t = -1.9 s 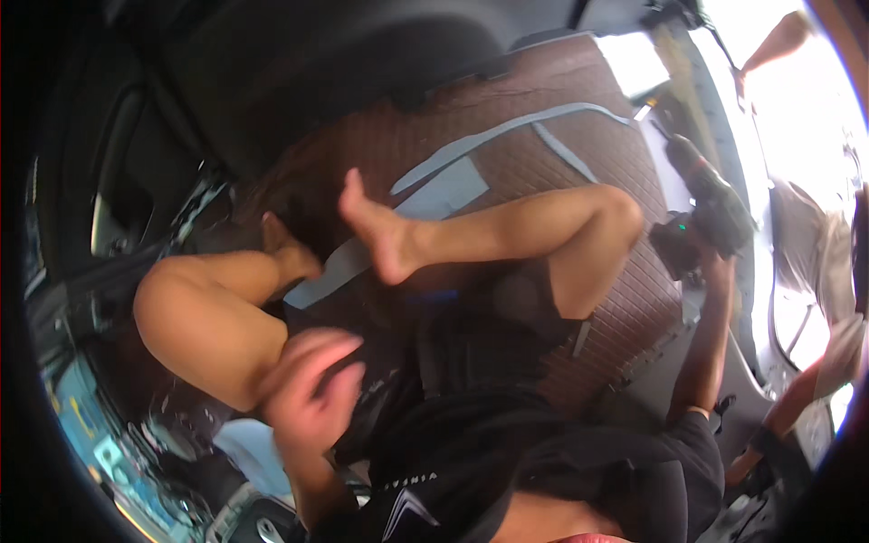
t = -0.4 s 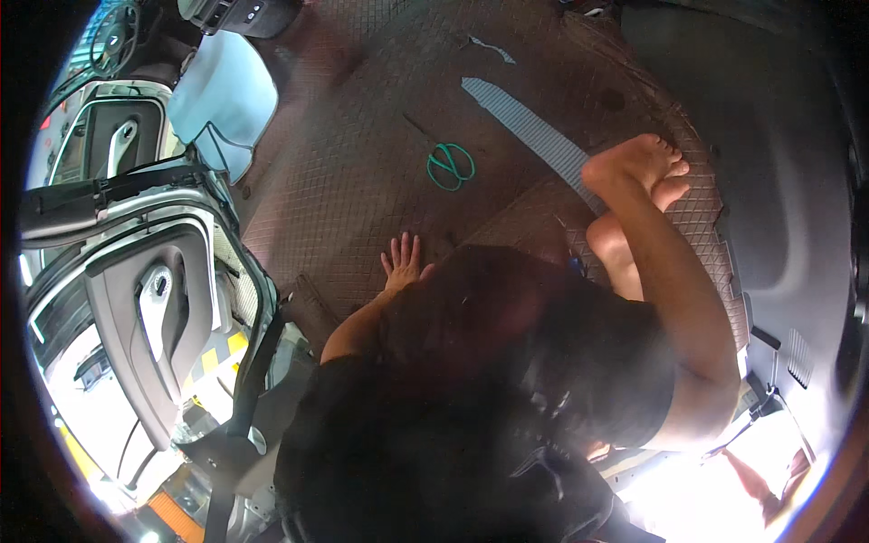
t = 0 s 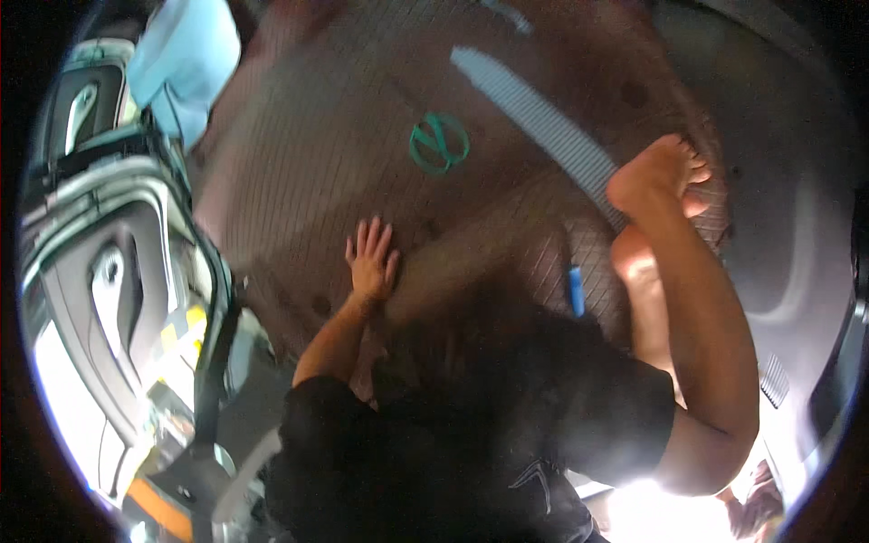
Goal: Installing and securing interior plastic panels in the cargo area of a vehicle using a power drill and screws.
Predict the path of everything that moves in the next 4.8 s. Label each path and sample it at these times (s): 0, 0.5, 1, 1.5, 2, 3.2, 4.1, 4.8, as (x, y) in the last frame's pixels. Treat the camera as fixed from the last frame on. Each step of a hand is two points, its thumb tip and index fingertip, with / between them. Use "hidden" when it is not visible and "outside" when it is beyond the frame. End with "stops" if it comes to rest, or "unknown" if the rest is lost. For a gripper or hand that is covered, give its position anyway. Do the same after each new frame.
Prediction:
green cordless drill: hidden hidden hidden hidden hidden hidden (622, 456) (684, 462)
left hand: (396, 254)/(387, 225) (413, 253)/(408, 243) (435, 242)/(435, 231) (435, 237)/(431, 230) (430, 248)/(435, 246) (477, 124)/(466, 112) (797, 286)/(786, 293) (717, 374)/(715, 378)
right hand: (642, 177)/(679, 151) (647, 183)/(676, 164) (643, 182)/(670, 166) (644, 185)/(673, 169) (654, 186)/(677, 174) (558, 420)/(563, 418) (605, 445)/(612, 441) (666, 460)/(675, 455)

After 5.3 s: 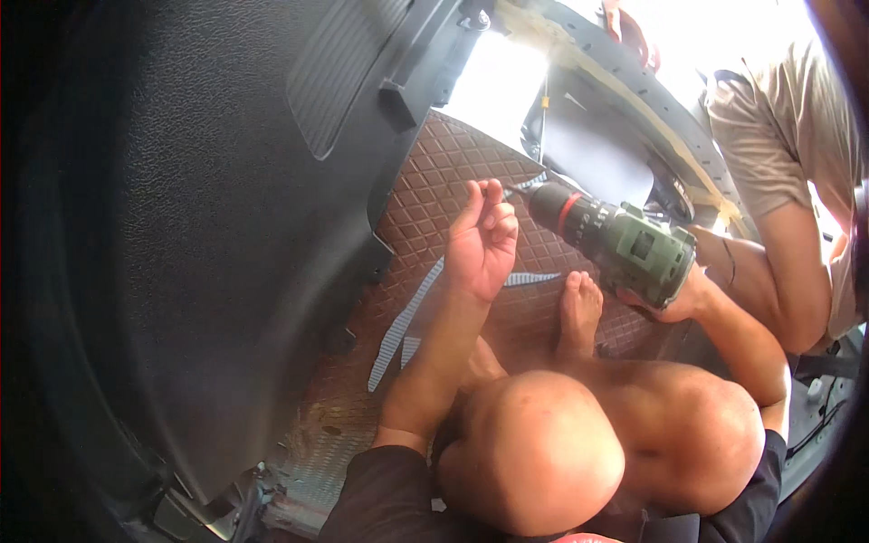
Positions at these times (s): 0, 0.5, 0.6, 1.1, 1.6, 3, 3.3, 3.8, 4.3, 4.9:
green cordless drill: (629, 247) (612, 248) (607, 245) (590, 231) (614, 200) (500, 264) stops
small dark screw: hidden (493, 198) (494, 196) (480, 186) hidden hidden hidden hidden hidden hidden
left hand: (470, 185)/(486, 182) (476, 190)/(491, 187) (473, 189)/(490, 187) (463, 185)/(476, 180) (462, 214)/(461, 196) (378, 178)/(372, 181) (374, 180)/(361, 174) (386, 173)/(383, 175) (440, 121)/(430, 127) (405, 149)/(420, 158)
right hand: (621, 303)/(609, 268) (615, 290)/(598, 260) (612, 288)/(597, 258) (602, 267)/(579, 229) (615, 237)/(602, 212) (386, 162)/(408, 109) (382, 152)/(400, 112) (430, 113)/(426, 90) (452, 79)/(480, 49) (506, 142)/(510, 132)

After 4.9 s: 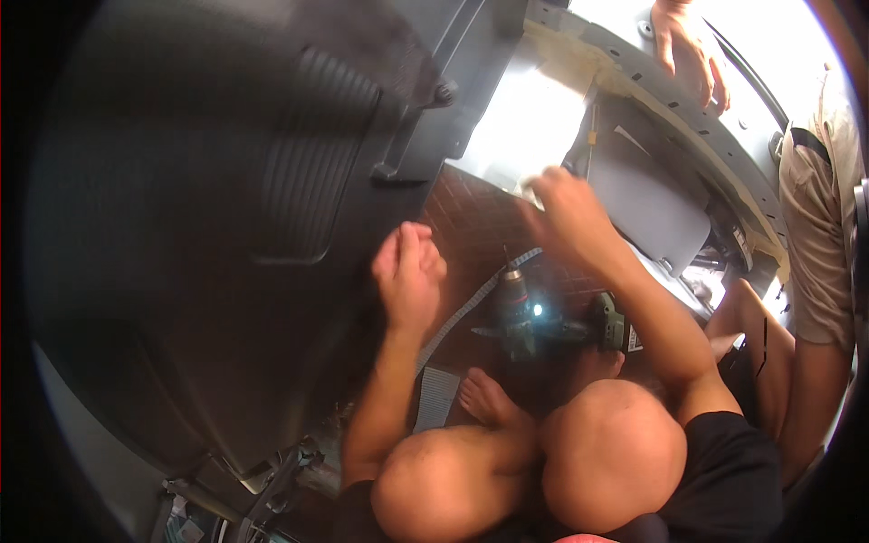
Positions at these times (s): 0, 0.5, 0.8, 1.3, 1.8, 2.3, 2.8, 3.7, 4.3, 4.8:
green cordless drill: (524, 322) (524, 322) (537, 321) (589, 325) (580, 326) (572, 306) (578, 306) (575, 175) (601, 89) (601, 63)
small dark screw: hidden hidden hidden hidden hidden (466, 280) (478, 274) (476, 158) (518, 74) hidden
left hand: (411, 229)/(428, 234) (422, 311)/(426, 299) (419, 314)/(423, 305) (435, 294)/(450, 277) (436, 287)/(452, 282) (445, 276)/(466, 269) (458, 271)/(477, 265) (474, 161)/(480, 145) (509, 74)/(518, 69) (508, 57)/(509, 63)
right hand: (525, 207)/(534, 192) (568, 327)/(569, 306) (573, 337)/(566, 306) (600, 358)/(594, 331) (588, 360)/(572, 334) (581, 342)/(565, 315) (585, 340)/(571, 316) (601, 217)/(578, 180) (617, 137)/(597, 101) (602, 89)/(600, 85)

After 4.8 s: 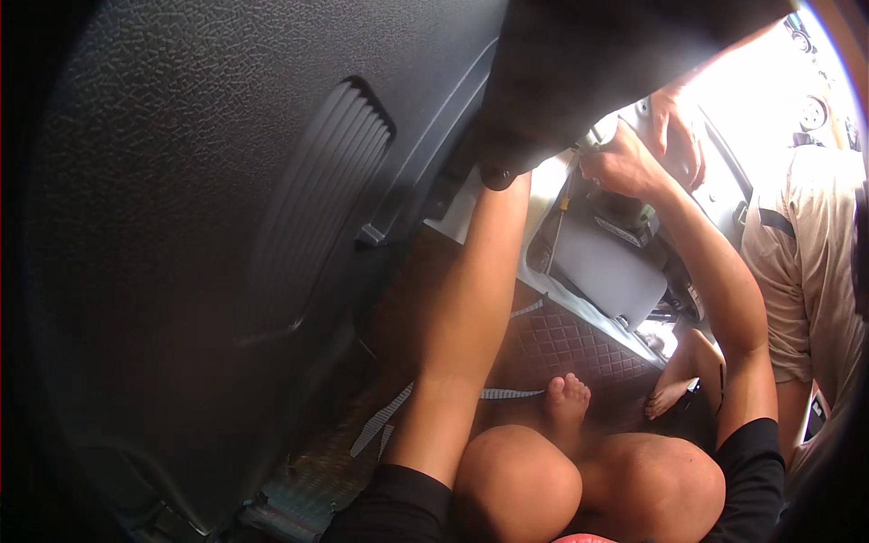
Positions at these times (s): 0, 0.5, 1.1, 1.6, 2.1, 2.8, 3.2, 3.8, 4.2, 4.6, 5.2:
green cordless drill: (597, 138) (539, 69) (545, 73) (531, 66) (532, 67) (542, 68) (577, 209) (476, 377) stops
small dark screw: hidden hidden hidden hidden hidden hidden hidden hidden hidden (476, 236) (463, 174)
left hand: (487, 110)/(488, 117) (484, 112)/(495, 106) (466, 148)/(482, 143) (475, 154)/(474, 152) (465, 150)/(472, 153) (470, 151)/(472, 150) (455, 293)/(469, 292) (418, 354)/(452, 335) (431, 340)/(456, 307) (427, 244)/(408, 260) (416, 222)/(404, 249)
right hand: (594, 164)/(591, 158) (582, 106)/(585, 118) (580, 111)/(588, 125) (564, 101)/(564, 111) (567, 110)/(577, 122) (579, 112)/(583, 124) (604, 246)/(599, 229) (480, 377)/(474, 351) (459, 361)/(459, 347) (481, 242)/(479, 232) (473, 178)/(472, 169)

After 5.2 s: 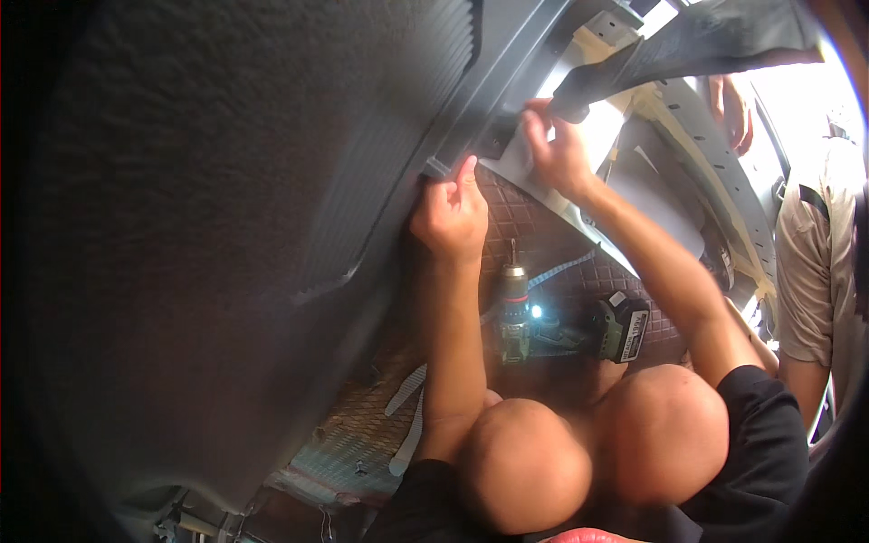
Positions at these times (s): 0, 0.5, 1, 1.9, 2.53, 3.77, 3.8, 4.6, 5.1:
green cordless drill: (521, 326) (521, 326) (521, 326) (521, 326) (521, 326) (521, 326) (521, 326) (608, 204) (563, 125)
small dark screw: (521, 114) hidden hidden hidden hidden (492, 142) (492, 142) (492, 142) hidden
left hand: (472, 162)/(459, 190) (286, 413)/(300, 426) (428, 234)/(420, 246) (460, 174)/(455, 187) (462, 172)/(456, 185) (464, 172)/(458, 187) (464, 172)/(458, 187) (465, 168)/(459, 185) (466, 169)/(459, 179)
right hand: (531, 120)/(528, 110) (460, 134)/(464, 127) (453, 124)/(462, 114) (504, 148)/(504, 141) (512, 139)/(503, 131) (540, 247)/(550, 208) (548, 290)/(557, 248) (633, 235)/(614, 196) (603, 153)/(597, 136)

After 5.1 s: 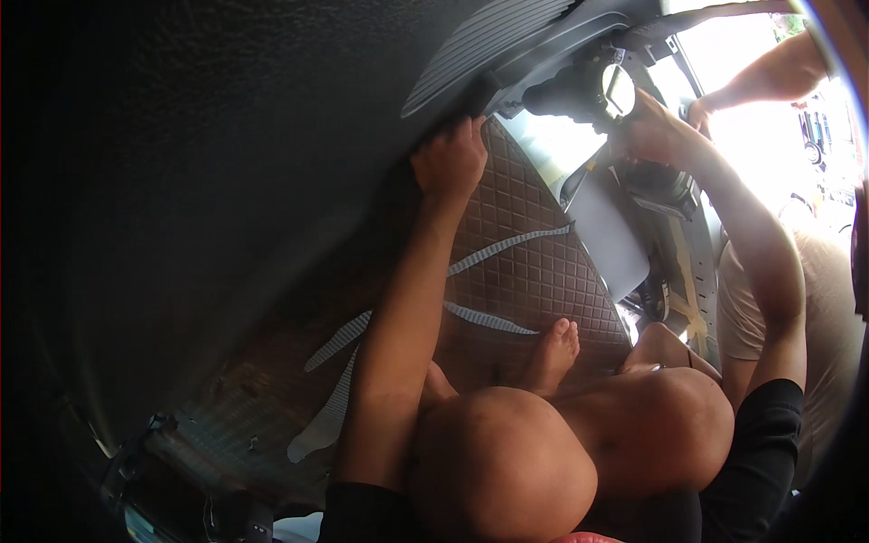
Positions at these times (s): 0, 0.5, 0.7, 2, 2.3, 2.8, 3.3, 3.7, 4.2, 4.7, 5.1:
green cordless drill: (592, 95) (587, 89) (585, 87) (576, 79) (576, 77) (575, 82) (599, 178) (491, 302) (481, 310) (504, 319) (494, 305)
left hand: (479, 121)/(467, 130) (481, 120)/(469, 132) (481, 121)/(469, 132) (482, 118)/(468, 134) (482, 118)/(468, 134) (481, 118)/(467, 135) (430, 256)/(422, 269) (384, 275)/(372, 301) (387, 338)/(390, 338) (357, 427)/(364, 423) (377, 372)/(384, 367)
right hand: (610, 131)/(606, 121) (607, 127)/(606, 122) (604, 120)/(605, 117) (604, 120)/(594, 112) (613, 125)/(604, 120) (608, 126)/(602, 121) (635, 201)/(612, 169) (528, 320)/(525, 291) (509, 305)/(504, 273) (509, 298)/(498, 253) (523, 316)/(514, 279)

